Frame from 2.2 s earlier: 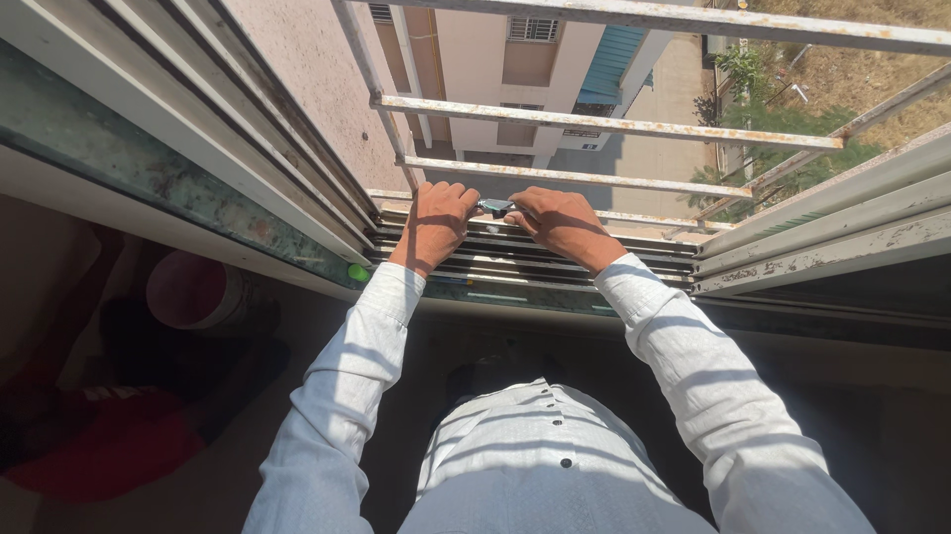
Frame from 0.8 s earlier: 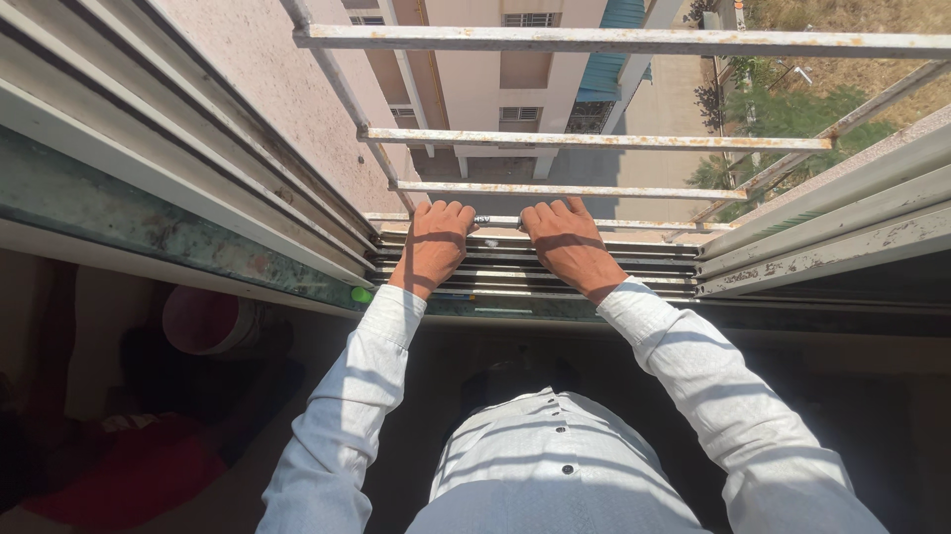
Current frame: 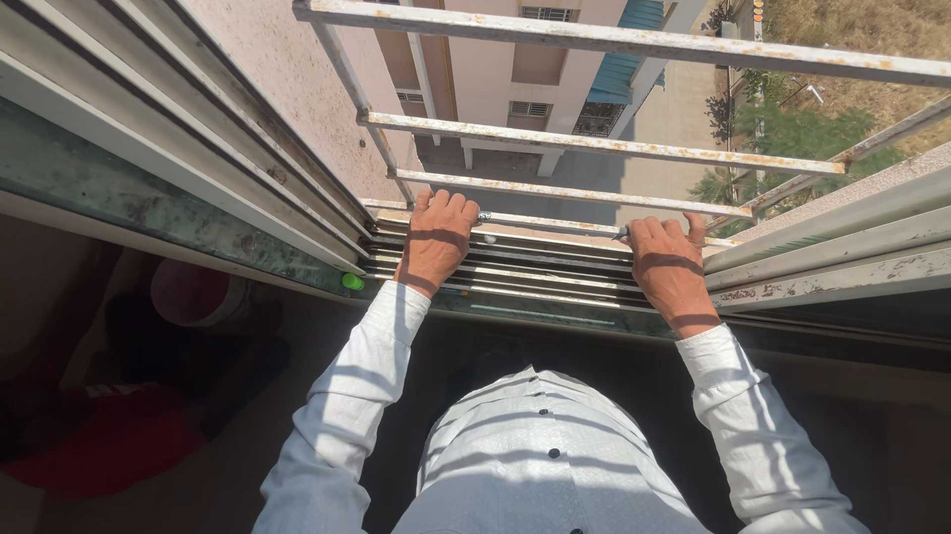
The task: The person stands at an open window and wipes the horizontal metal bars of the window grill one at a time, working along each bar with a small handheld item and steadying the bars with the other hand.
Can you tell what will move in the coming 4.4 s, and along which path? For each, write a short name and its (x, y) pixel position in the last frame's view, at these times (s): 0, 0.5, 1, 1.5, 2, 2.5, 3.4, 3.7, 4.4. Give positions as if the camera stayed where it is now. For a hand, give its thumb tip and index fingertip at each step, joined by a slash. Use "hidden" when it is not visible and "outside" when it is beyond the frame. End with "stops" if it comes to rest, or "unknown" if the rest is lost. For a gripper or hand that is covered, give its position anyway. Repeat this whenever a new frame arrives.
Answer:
small dark sandpaper piece: (483, 217) (473, 215) (473, 216) (473, 217) (603, 230) (487, 217) (505, 218) stops
small dark sandpaper piece: (624, 231) (603, 231) (626, 234) (630, 236) (634, 237) hidden hidden hidden hidden
left hand: (478, 212)/(475, 212) (469, 212)/(466, 210) (460, 216)/(465, 213) (469, 216)/(464, 214) (586, 228)/(583, 227) (482, 216)/(477, 215) (502, 220)/(495, 218) (497, 221)/(495, 217) (513, 220)/(495, 213)
right hand: (621, 230)/(629, 228) (601, 226)/(606, 224) (623, 232)/(629, 231) (623, 234)/(633, 235) (628, 236)/(638, 236) (628, 235)/(635, 230) (648, 231)/(650, 227) (613, 227)/(632, 221) (635, 229)/(643, 194)

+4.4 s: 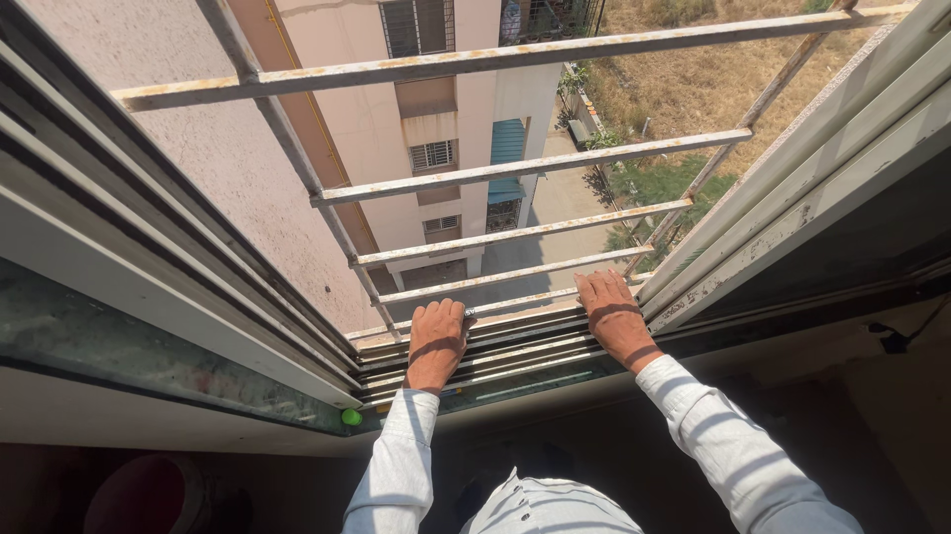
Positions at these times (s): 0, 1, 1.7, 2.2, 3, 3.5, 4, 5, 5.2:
small dark sandpaper piece: hidden hidden hidden (637, 311) hidden hidden hidden (723, 45) hidden
left hand: (477, 317)/(460, 316) (476, 315)/(458, 315) (474, 312)/(459, 312) (473, 313)/(458, 315) (474, 310)/(462, 308) (469, 311)/(460, 311) (469, 315)/(459, 312) (474, 316)/(475, 299) (490, 325)/(493, 302)
right hand: (575, 291)/(569, 263) (591, 288)/(587, 254) (555, 323)/(542, 278) (636, 306)/(620, 297) (701, 63)/(710, 15) (506, 81)/(529, 34) (400, 101)/(421, 52) (719, 45)/(711, 28) (714, 49)/(709, 22)

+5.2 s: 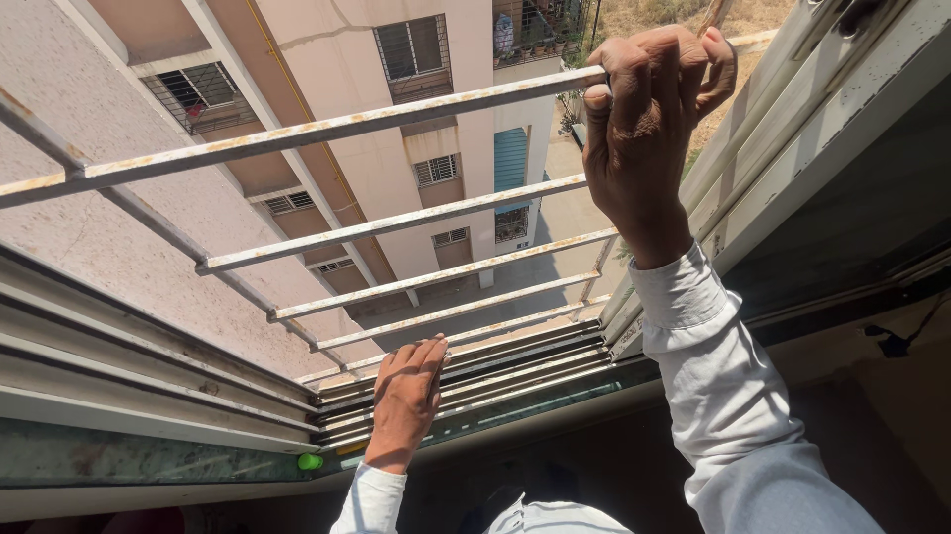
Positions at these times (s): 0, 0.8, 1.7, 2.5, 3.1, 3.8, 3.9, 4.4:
small dark sandpaper piece: hidden (262, 170) (250, 79) (236, 77) hidden hidden hidden hidden
left hand: (444, 360)/(445, 337) (267, 153)/(283, 170) (214, 85)/(234, 55) (326, 91)/(301, 83) (317, 95)/(306, 112) (305, 167)/(324, 131) (310, 162)/(320, 103) (291, 172)/(263, 144)

